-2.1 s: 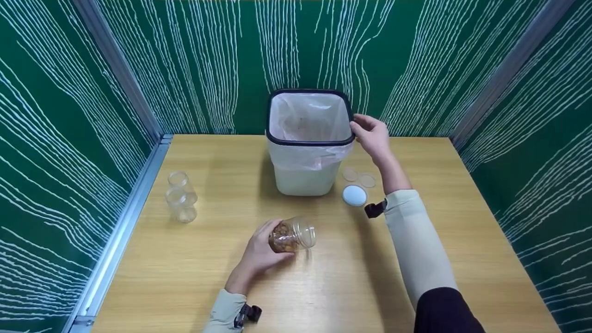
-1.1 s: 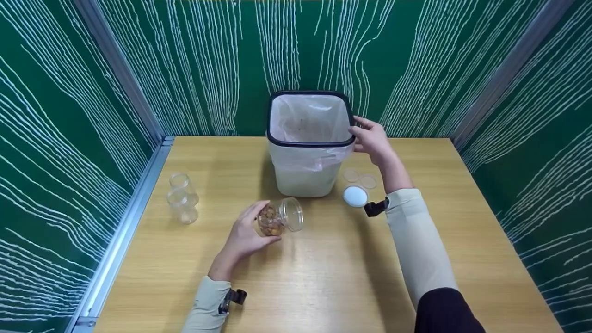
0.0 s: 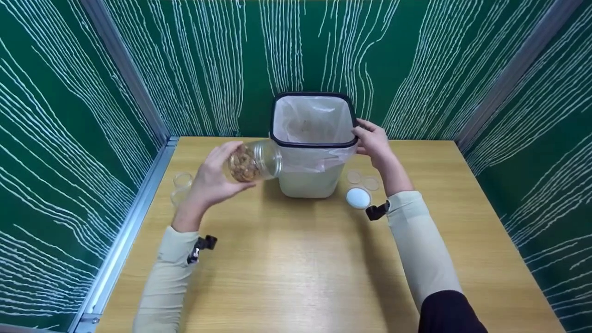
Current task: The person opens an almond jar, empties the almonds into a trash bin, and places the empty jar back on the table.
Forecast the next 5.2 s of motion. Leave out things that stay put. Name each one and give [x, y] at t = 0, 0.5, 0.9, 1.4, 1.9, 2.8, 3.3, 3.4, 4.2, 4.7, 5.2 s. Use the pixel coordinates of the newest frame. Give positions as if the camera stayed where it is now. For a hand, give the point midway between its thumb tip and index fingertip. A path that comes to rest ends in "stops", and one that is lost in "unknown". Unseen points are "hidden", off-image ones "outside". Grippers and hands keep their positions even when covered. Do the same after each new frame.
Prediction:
clear plastic jar: [253, 161] [247, 126] [251, 109] [265, 104] [279, 107] [282, 109] [281, 110] [281, 109] [284, 113] [285, 112] [290, 111]
left hand: [262, 163] [257, 129] [261, 111] [275, 105] [286, 107] [287, 109] [286, 109] [286, 110] [290, 109] [291, 110] [295, 104]

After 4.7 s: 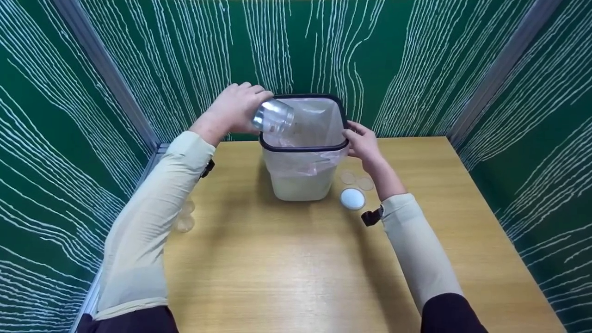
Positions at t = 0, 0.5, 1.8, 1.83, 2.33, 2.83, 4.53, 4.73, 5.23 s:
clear plastic jar: [274, 117] [279, 114] [223, 110] [222, 111] [210, 130] [211, 151] hidden [214, 188] [214, 190]
left hand: [280, 113] [284, 108] [236, 113] [235, 115] [225, 132] [225, 151] unknown

